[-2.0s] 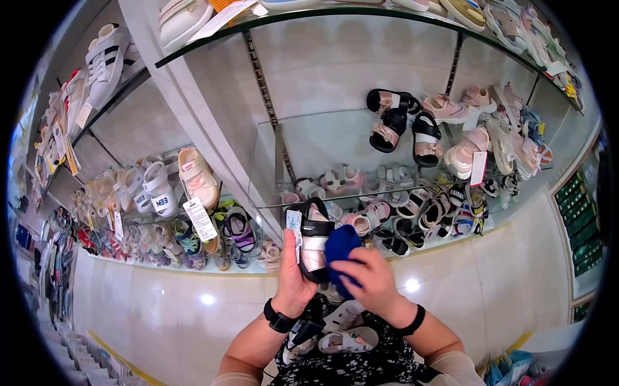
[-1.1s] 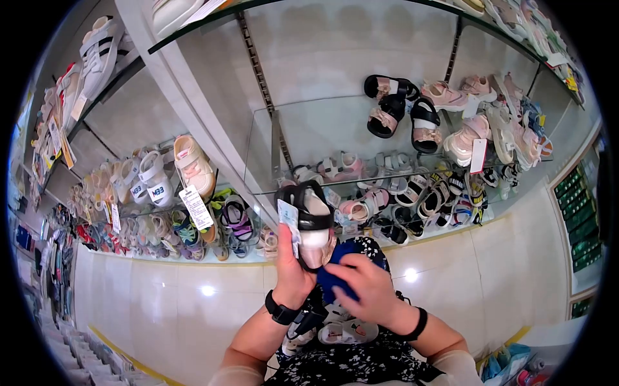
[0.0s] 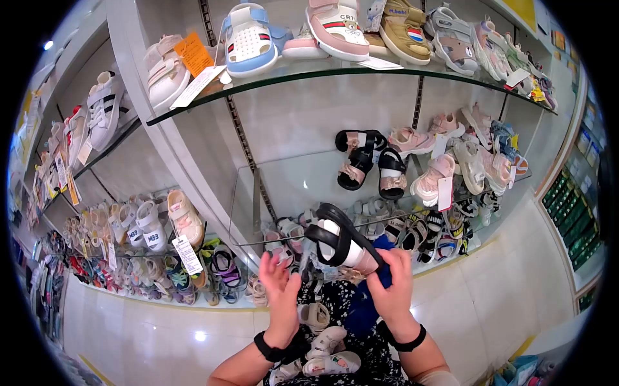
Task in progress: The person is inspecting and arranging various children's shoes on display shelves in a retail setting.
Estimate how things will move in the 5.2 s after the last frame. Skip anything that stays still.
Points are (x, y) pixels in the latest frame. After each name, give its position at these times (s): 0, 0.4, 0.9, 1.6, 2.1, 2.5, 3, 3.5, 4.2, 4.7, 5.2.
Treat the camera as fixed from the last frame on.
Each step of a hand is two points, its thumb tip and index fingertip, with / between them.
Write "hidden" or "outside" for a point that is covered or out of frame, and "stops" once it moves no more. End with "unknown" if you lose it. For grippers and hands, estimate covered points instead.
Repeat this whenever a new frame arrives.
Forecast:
blue cleaning cloth: (368, 294) (346, 276) (331, 238) (310, 333) (362, 337) (366, 327) (387, 302) (407, 223) (402, 208) (341, 255) (309, 313)
black sandal with pink bow: (343, 241) (312, 264) (304, 273) (289, 290) (271, 288) (265, 279) (260, 193) (265, 172) (256, 183) (246, 189) (246, 189)
black sandal with pink bow: (392, 174) (392, 174) (392, 174) (392, 174) (392, 174) (392, 174) (392, 174) (392, 174) (387, 158) (326, 202) (244, 259)
left hand: (293, 274)/(267, 252) (291, 253)/(302, 244) (273, 256)/(302, 247) (278, 262)/(294, 259) (261, 261)/(282, 265) (258, 253)/(281, 257) (261, 188)/(253, 181) (265, 183)/(264, 165) (257, 186)/(248, 173) (292, 231)/(284, 214) (222, 254)/(229, 237)
right hand: (372, 271)/(378, 251) (335, 304)/(326, 285) (330, 256)/(331, 218) (335, 348)/(312, 341) (384, 329)/(370, 312) (378, 320)/(373, 283) (395, 281)/(385, 277) (402, 194)/(404, 176) (393, 162)/(399, 157) (333, 226)/(332, 217) (315, 276)/(310, 273)

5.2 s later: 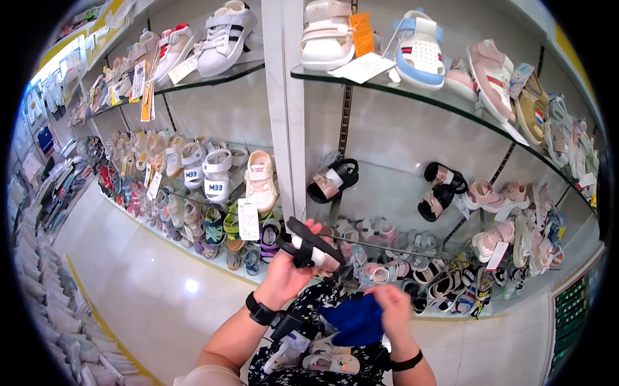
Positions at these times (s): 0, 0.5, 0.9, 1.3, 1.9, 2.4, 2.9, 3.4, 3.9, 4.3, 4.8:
blue cleaning cloth: (355, 320) (361, 285) (351, 290) (374, 298) (364, 298) (354, 297) (441, 282) (443, 251) (459, 259) (443, 299) (434, 319)
black sandal with pink bow: (312, 247) (316, 279) (324, 290) (312, 291) (309, 290) (308, 290) (360, 229) (378, 199) (388, 204) stops
black sandal with pink bow: (435, 203) (435, 203) (435, 203) (435, 203) (435, 203) (435, 203) (435, 203) (433, 204) (447, 215) (467, 257) (461, 287)
left hand: (299, 236)/(311, 221) (308, 255)/(320, 260) (332, 268)/(343, 270) (306, 269)/(311, 278) (303, 268)/(305, 277) (303, 270)/(304, 277) (357, 227)/(369, 215) (371, 193)/(376, 186) (389, 187)/(384, 182) (378, 214)/(379, 200) (378, 250)/(384, 245)
right hand: (377, 288)/(370, 283) (365, 297)/(373, 273) (344, 290)/(359, 277) (388, 284)/(389, 275) (374, 284)/(375, 276) (353, 294)/(360, 278) (453, 239)/(455, 238) (445, 205)/(449, 194) (462, 228)/(462, 221) (458, 259)/(457, 240) (443, 287)/(441, 276)

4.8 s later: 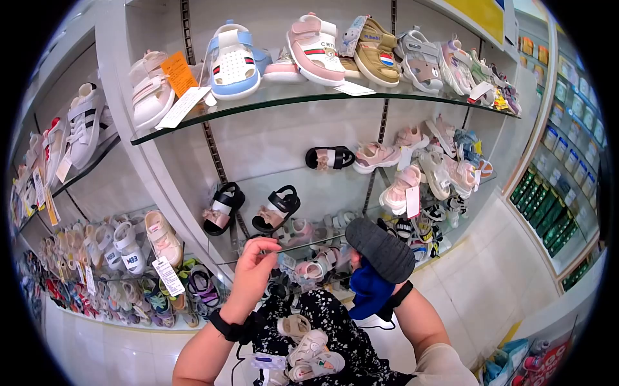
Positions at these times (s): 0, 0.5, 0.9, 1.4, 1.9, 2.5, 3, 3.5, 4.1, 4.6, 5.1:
blue cleaning cloth: (368, 290) (369, 297) (366, 299) (354, 241) (357, 205) (356, 186) (351, 285) (287, 316) (276, 279) (261, 324) (308, 278)
black sandal with pink bow: (380, 250) (380, 255) (376, 257) (318, 212) (317, 207) stops
black sandal with pink bow: (330, 158) (330, 158) (330, 158) (330, 158) (330, 158) (325, 155) (307, 272) (254, 287) (255, 294) (228, 294) (265, 292)
left hand: (275, 256)/(279, 249) (297, 266)/(301, 261) (299, 268)/(304, 264) (265, 248)/(264, 242) (267, 251)/(264, 241) (267, 253)/(265, 244) (288, 278)/(282, 258) (261, 295)/(244, 275) (229, 290)/(253, 283) (206, 291)/(234, 280) (264, 293)/(251, 273)
right hand: (360, 259)/(354, 250) (362, 288)/(350, 259) (357, 294)/(346, 254) (331, 208)/(331, 205) (335, 164)/(343, 162) (339, 148)/(344, 152) (328, 260)/(330, 254) (277, 302)/(274, 291) (266, 286)/(270, 258) (279, 340)/(268, 335) (314, 268)/(314, 250)

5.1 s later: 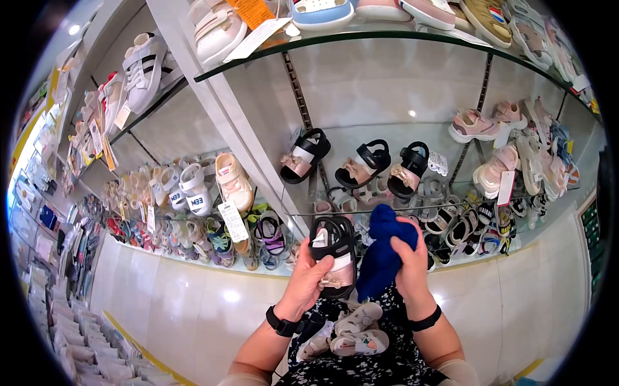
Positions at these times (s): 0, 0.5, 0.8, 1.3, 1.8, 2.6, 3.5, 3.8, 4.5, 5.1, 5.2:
blue cleaning cloth: (384, 249) (352, 258) (394, 258) (381, 254) (401, 264) (420, 269) (427, 265) (395, 295) (395, 156) (428, 169) (427, 172)
black sandal with pink bow: (363, 165) (363, 165) (363, 165) (363, 165) (363, 165) (363, 165) (383, 187) (344, 242) (315, 273) stops
black sandal with pink bow: (408, 170) (408, 170) (408, 170) (408, 170) (408, 170) (408, 170) (409, 214) (380, 246) (327, 289) (333, 288) (333, 287)
black sandal with pink bow: (334, 255) (340, 253) (340, 251) (349, 267) (301, 189) (305, 161) stops
left hand: (333, 258)/(323, 231) (350, 268)/(333, 234) (341, 269)/(336, 236) (343, 290)/(352, 261) (311, 201)/(282, 165) (308, 166)/(281, 145) (393, 211)/(409, 193) (361, 284)/(360, 254) (311, 294)/(310, 284) (316, 294)/(314, 285) (318, 294)/(315, 286)
right hand: (393, 239)/(399, 218) (367, 284)/(353, 271) (409, 260)/(405, 240) (396, 261)/(386, 238) (417, 261)/(414, 244) (437, 247)/(431, 235) (419, 250)/(416, 235) (387, 290)/(388, 271) (360, 121)/(359, 105) (418, 140)/(420, 132) (419, 146)/(420, 139)

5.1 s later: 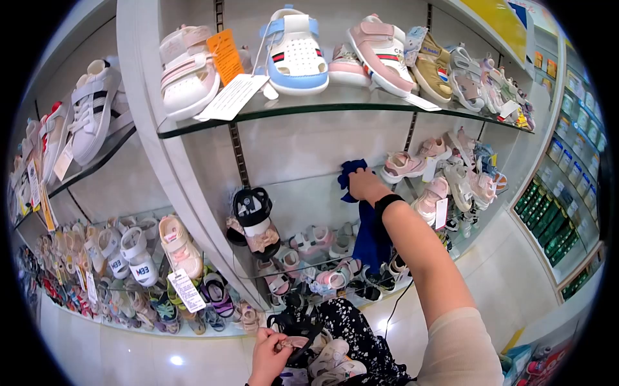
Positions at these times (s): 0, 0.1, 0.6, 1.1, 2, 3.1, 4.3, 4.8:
blue cleaning cloth: (366, 212) (365, 215) (357, 258) (356, 179) (337, 165) (334, 132) (334, 140) (336, 142)
black sandal with pink bow: (284, 330) (284, 329) (289, 330) (291, 338) (281, 328) (269, 326) (272, 326) (284, 320)
black sandal with pink bow: (304, 338) (303, 337) (309, 344) (311, 352) (299, 339) (288, 334) (293, 335) (304, 330)
left hand: (289, 348)/(285, 340) (291, 347)/(286, 341) (298, 352)/(293, 346) (296, 358)/(291, 353) (277, 339)/(278, 337) (270, 337)/(269, 334) (275, 338)/(274, 335) (289, 334)/(287, 331)
right hand: (354, 187)/(354, 179) (356, 193)/(355, 186) (368, 268)/(355, 251) (370, 152)/(356, 131) (346, 158)/(335, 147) (346, 113)/(346, 96) (347, 135)/(349, 117) (348, 140)/(347, 121)

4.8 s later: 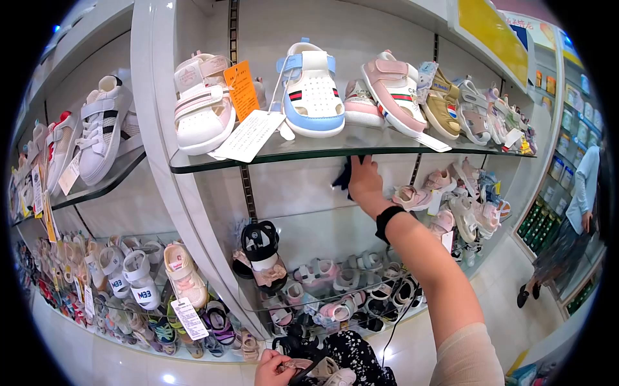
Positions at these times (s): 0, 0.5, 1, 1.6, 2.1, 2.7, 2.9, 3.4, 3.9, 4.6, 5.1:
blue cleaning cloth: (344, 178) (332, 168) (275, 174) (236, 173) (279, 182) (348, 193) (392, 237) (444, 314) (414, 287) (382, 272) (378, 271)
black sandal with pink bow: (288, 351) (277, 359) (277, 354) (267, 355) (267, 363) (285, 365) (305, 340) (335, 235) (328, 245) (323, 243) (309, 249)
black sandal with pink bow: (308, 362) (299, 367) (299, 363) (290, 365) (287, 372) (310, 377) (331, 355) (354, 246) (356, 246) (352, 251) (338, 249)
left hand: (292, 366)/(290, 362) (282, 371)/(281, 368) (284, 368)/(284, 364) (276, 367)/(274, 363) (265, 377)/(265, 375) outside/(286, 379) (308, 366)/(307, 358) (347, 244)/(339, 238) (338, 264)/(320, 238) (319, 274)/(320, 252) (314, 282)/(310, 270)
right hand: (357, 175)/(355, 156) (345, 164)/(344, 147) (280, 185)/(267, 176) (240, 164)/(231, 157) (282, 206)/(283, 203) (360, 202)/(350, 192) (411, 241)/(402, 217) (468, 291)/(444, 291) (408, 267)/(402, 239) (368, 252)/(358, 235) (361, 252)/(358, 239)

